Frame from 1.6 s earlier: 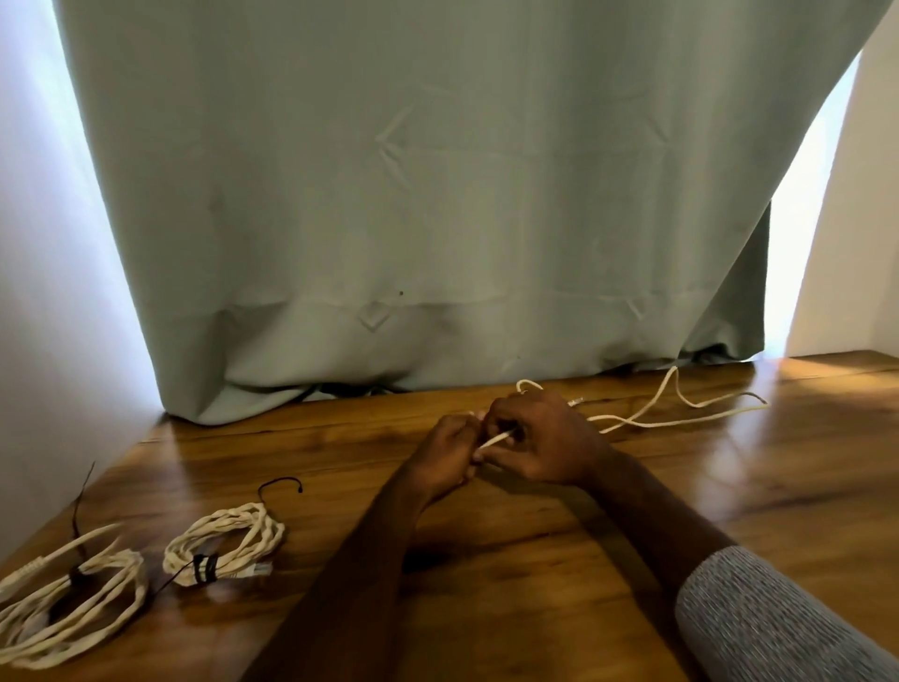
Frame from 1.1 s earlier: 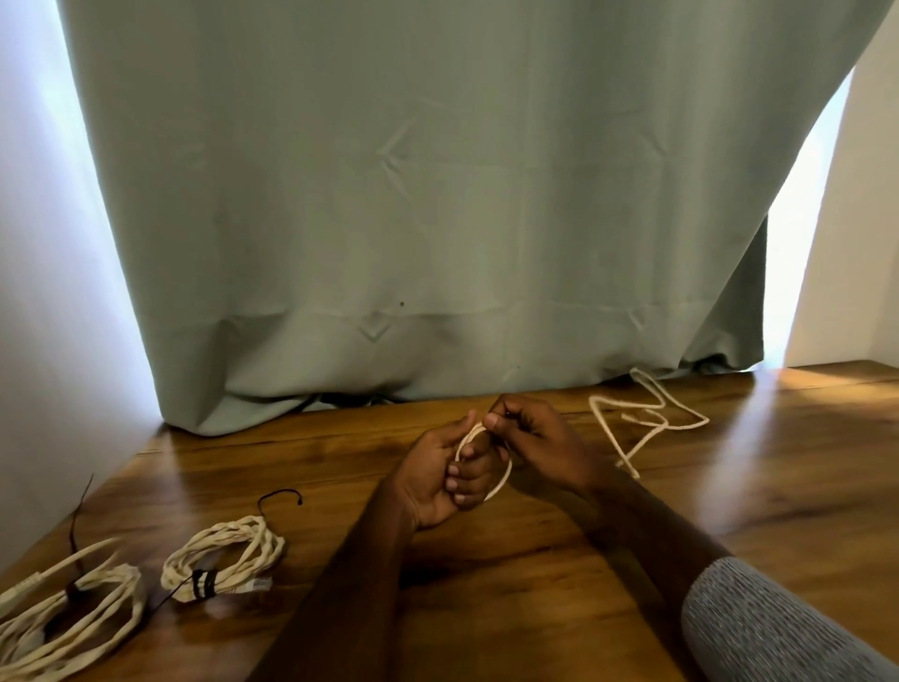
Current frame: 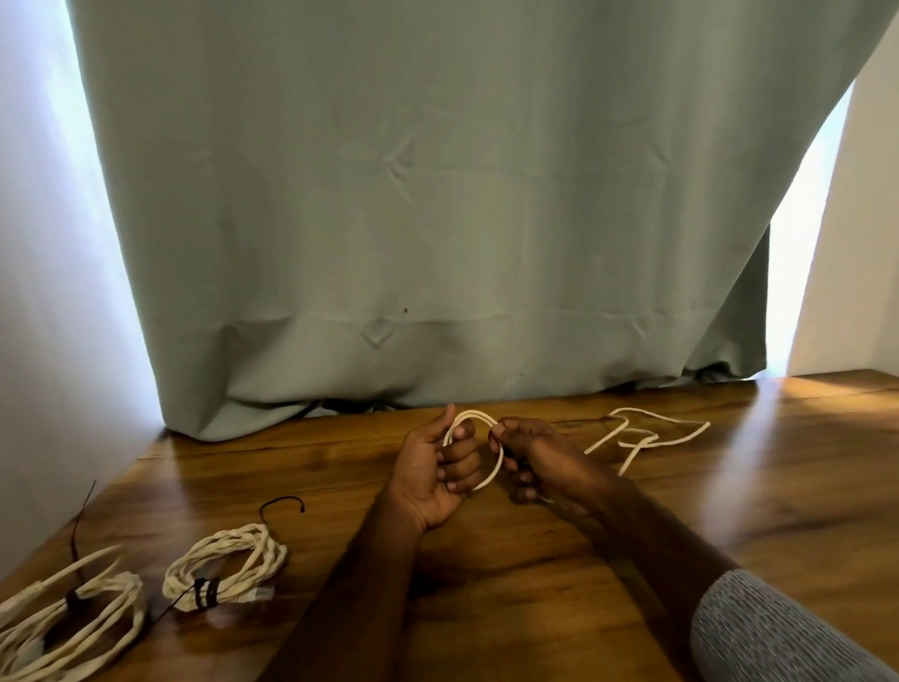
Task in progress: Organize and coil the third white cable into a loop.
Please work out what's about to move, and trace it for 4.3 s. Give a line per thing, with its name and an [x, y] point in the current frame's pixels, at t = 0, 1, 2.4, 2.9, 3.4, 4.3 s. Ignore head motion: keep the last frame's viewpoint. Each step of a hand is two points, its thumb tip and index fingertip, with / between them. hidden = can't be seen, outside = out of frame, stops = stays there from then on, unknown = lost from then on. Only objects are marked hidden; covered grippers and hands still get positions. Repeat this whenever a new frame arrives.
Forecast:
white ethernet cable: [492, 427] [456, 456] [481, 433] [513, 482] [519, 463] [481, 392]
left hand: [455, 408]/[464, 435] [420, 384]/[429, 373] [463, 407]/[465, 443] [488, 415]/[479, 455] [490, 414]/[483, 447] [425, 356]/[471, 352]
right hand: [496, 425]/[490, 450] [470, 478]/[473, 465] [513, 442]/[498, 380] [491, 432]/[481, 432] [510, 415]/[494, 420] [504, 478]/[505, 463]

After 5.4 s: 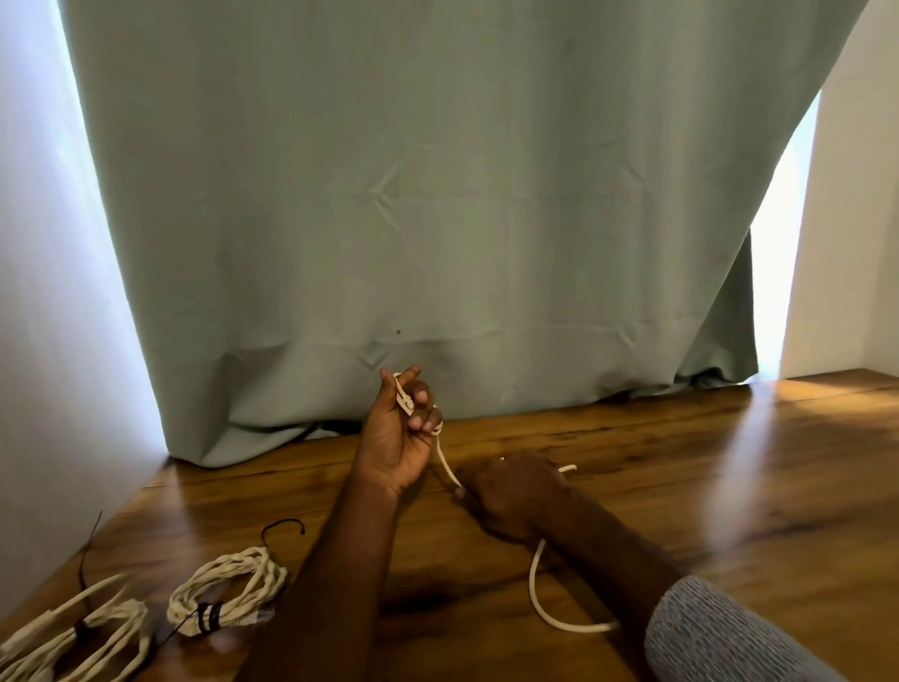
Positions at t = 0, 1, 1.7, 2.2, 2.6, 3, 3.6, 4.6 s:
white ethernet cable: [442, 453] [505, 452] [512, 456] [486, 450] [478, 454] [482, 440] [500, 446] [500, 439]
left hand: [390, 368]/[424, 369] [479, 432]/[491, 463] [496, 456]/[485, 484] [463, 423]/[467, 447] [464, 425]/[466, 448] [463, 414]/[466, 435] [492, 426]/[473, 444] [459, 391]/[491, 419]
right hand: [450, 490]/[457, 482] [513, 461]/[522, 427] [575, 396]/[579, 406] [572, 391]/[559, 448] [530, 408]/[532, 412] [538, 422]/[522, 439] [550, 400]/[568, 380] [524, 409]/[514, 436]

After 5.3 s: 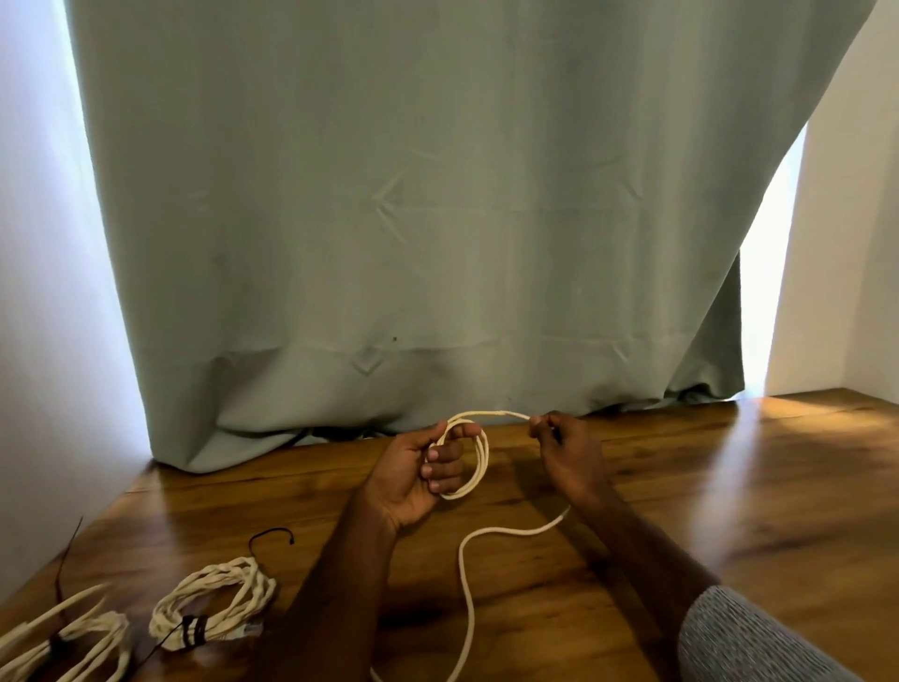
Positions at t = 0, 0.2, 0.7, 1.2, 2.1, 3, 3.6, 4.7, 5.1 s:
white ethernet cable: [480, 453] [485, 444] [449, 444] [444, 461] [482, 465] [501, 492] [485, 492] [494, 490] [493, 476]
left hand: [451, 429]/[482, 437] [446, 413]/[482, 420] [439, 406]/[450, 400] [439, 418]/[443, 423] [483, 450]/[503, 477] [476, 432]/[475, 463] [469, 432]/[463, 472] [473, 439]/[480, 470] [472, 433]/[477, 455]
right hand: [538, 416]/[528, 429] [520, 429]/[515, 444] [474, 488]/[464, 490] [457, 497]/[457, 526] [483, 438]/[485, 450] [487, 437]/[471, 439] [481, 432]/[478, 474] [499, 428]/[490, 456] [503, 422]/[503, 464]

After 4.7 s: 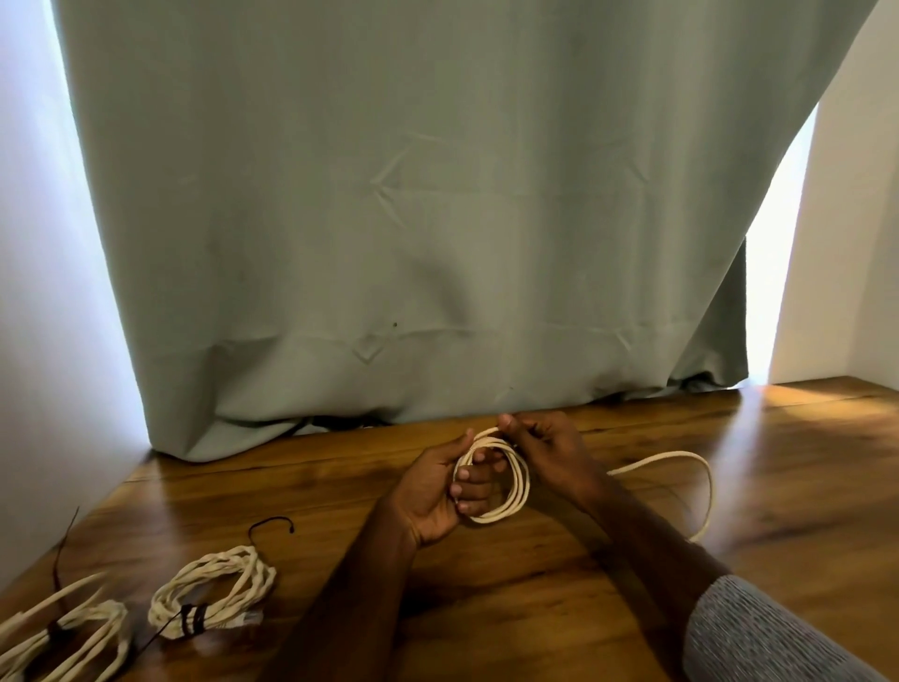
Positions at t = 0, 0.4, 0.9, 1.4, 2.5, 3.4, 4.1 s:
white ethernet cable: [496, 478] [494, 464] [481, 441] [441, 418] [457, 450] [492, 445] [503, 448]
left hand: [474, 428]/[482, 458] [473, 421]/[479, 443] [448, 401]/[472, 415] [415, 388]/[448, 381] [453, 405]/[460, 425] [494, 425]/[507, 457] [522, 455]/[520, 470]
right hand: [501, 416]/[491, 444] [505, 410]/[505, 453] [510, 418]/[508, 436] [483, 463]/[477, 443] [479, 473]/[462, 479] [496, 400]/[491, 429] [517, 400]/[525, 396]

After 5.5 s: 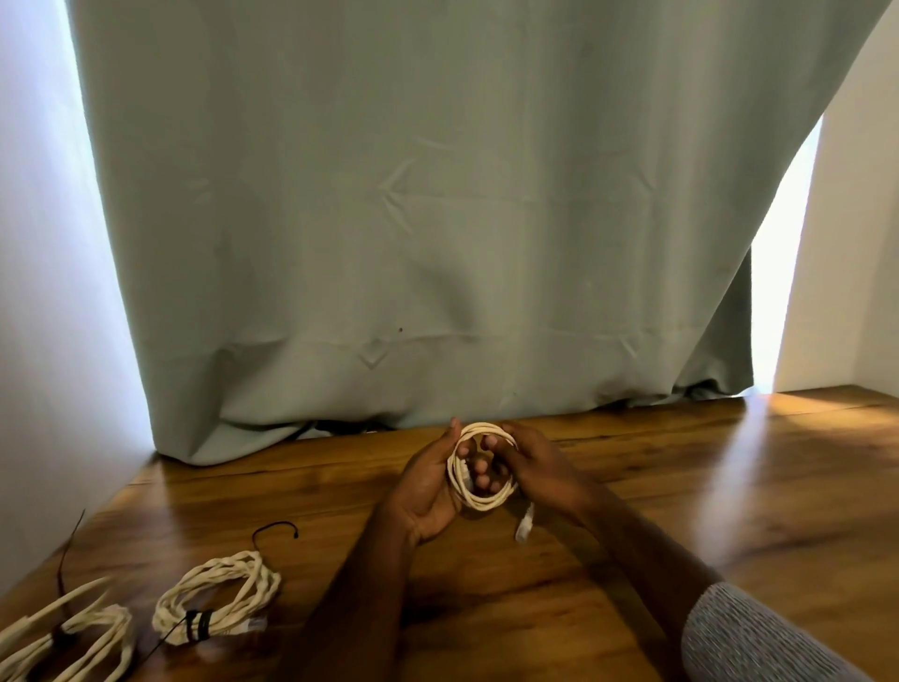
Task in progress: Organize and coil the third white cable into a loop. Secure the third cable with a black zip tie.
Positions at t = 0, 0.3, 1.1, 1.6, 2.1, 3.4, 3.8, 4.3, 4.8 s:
white ethernet cable: [483, 467] [484, 467] [475, 455] [472, 452] [454, 457] [235, 486] [328, 461] [386, 460] [406, 460]
black zip tie: [274, 523] [274, 523] [274, 523] [274, 523] [274, 523] [276, 526] [389, 467] [401, 483] [411, 457]
left hand: [459, 421]/[471, 457] [468, 424]/[472, 456] [445, 410]/[458, 443] [426, 403]/[477, 440] [473, 436]/[475, 445] [183, 464]/[201, 473] [290, 434]/[301, 449] [355, 426]/[364, 444] [384, 416]/[398, 437]
right hand: [489, 436]/[477, 441] [489, 437]/[488, 440] [489, 426]/[480, 459] [492, 420]/[479, 443] [472, 429]/[466, 448] [303, 525]/[293, 529] [404, 474]/[398, 484] [413, 458]/[408, 472] [426, 438]/[418, 446]

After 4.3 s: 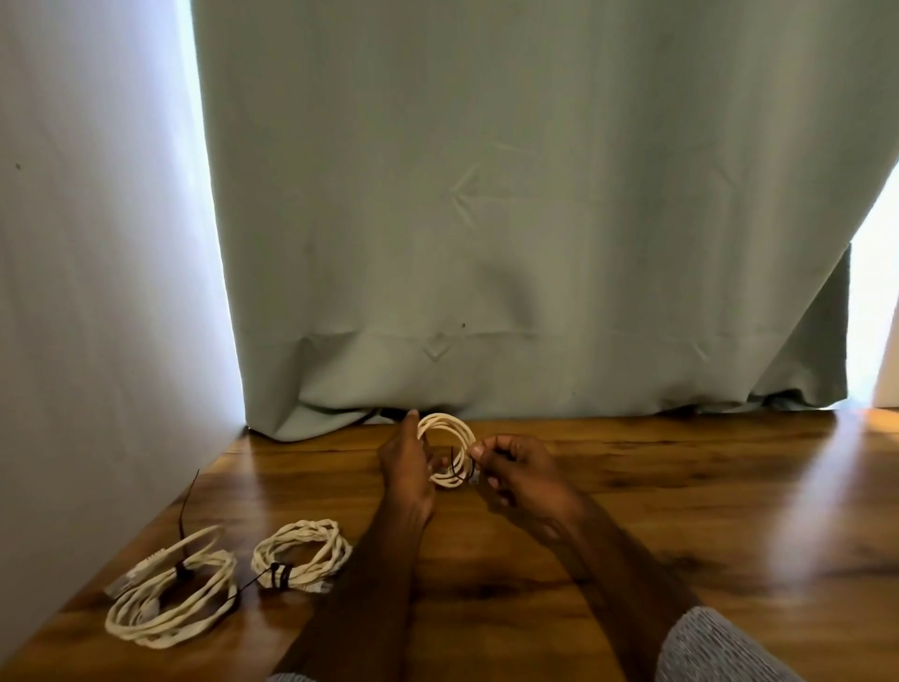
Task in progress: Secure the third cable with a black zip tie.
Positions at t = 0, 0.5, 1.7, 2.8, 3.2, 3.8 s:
white ethernet cable: [445, 450] [464, 451] [475, 465] [501, 475] [499, 484] [494, 503]
black zip tie: [461, 471] [471, 448] [464, 410] [505, 420] [494, 428] hidden
left hand: [417, 416]/[426, 433] [445, 408]/[457, 428] [467, 417]/[482, 428] [490, 435]/[502, 447] [486, 437]/[499, 448] [476, 444]/[490, 453]
right hand: [472, 449]/[467, 462] [485, 431]/[476, 438] [480, 420]/[474, 420] [513, 410]/[505, 417] [500, 438]/[493, 411] [481, 452]/[474, 446]

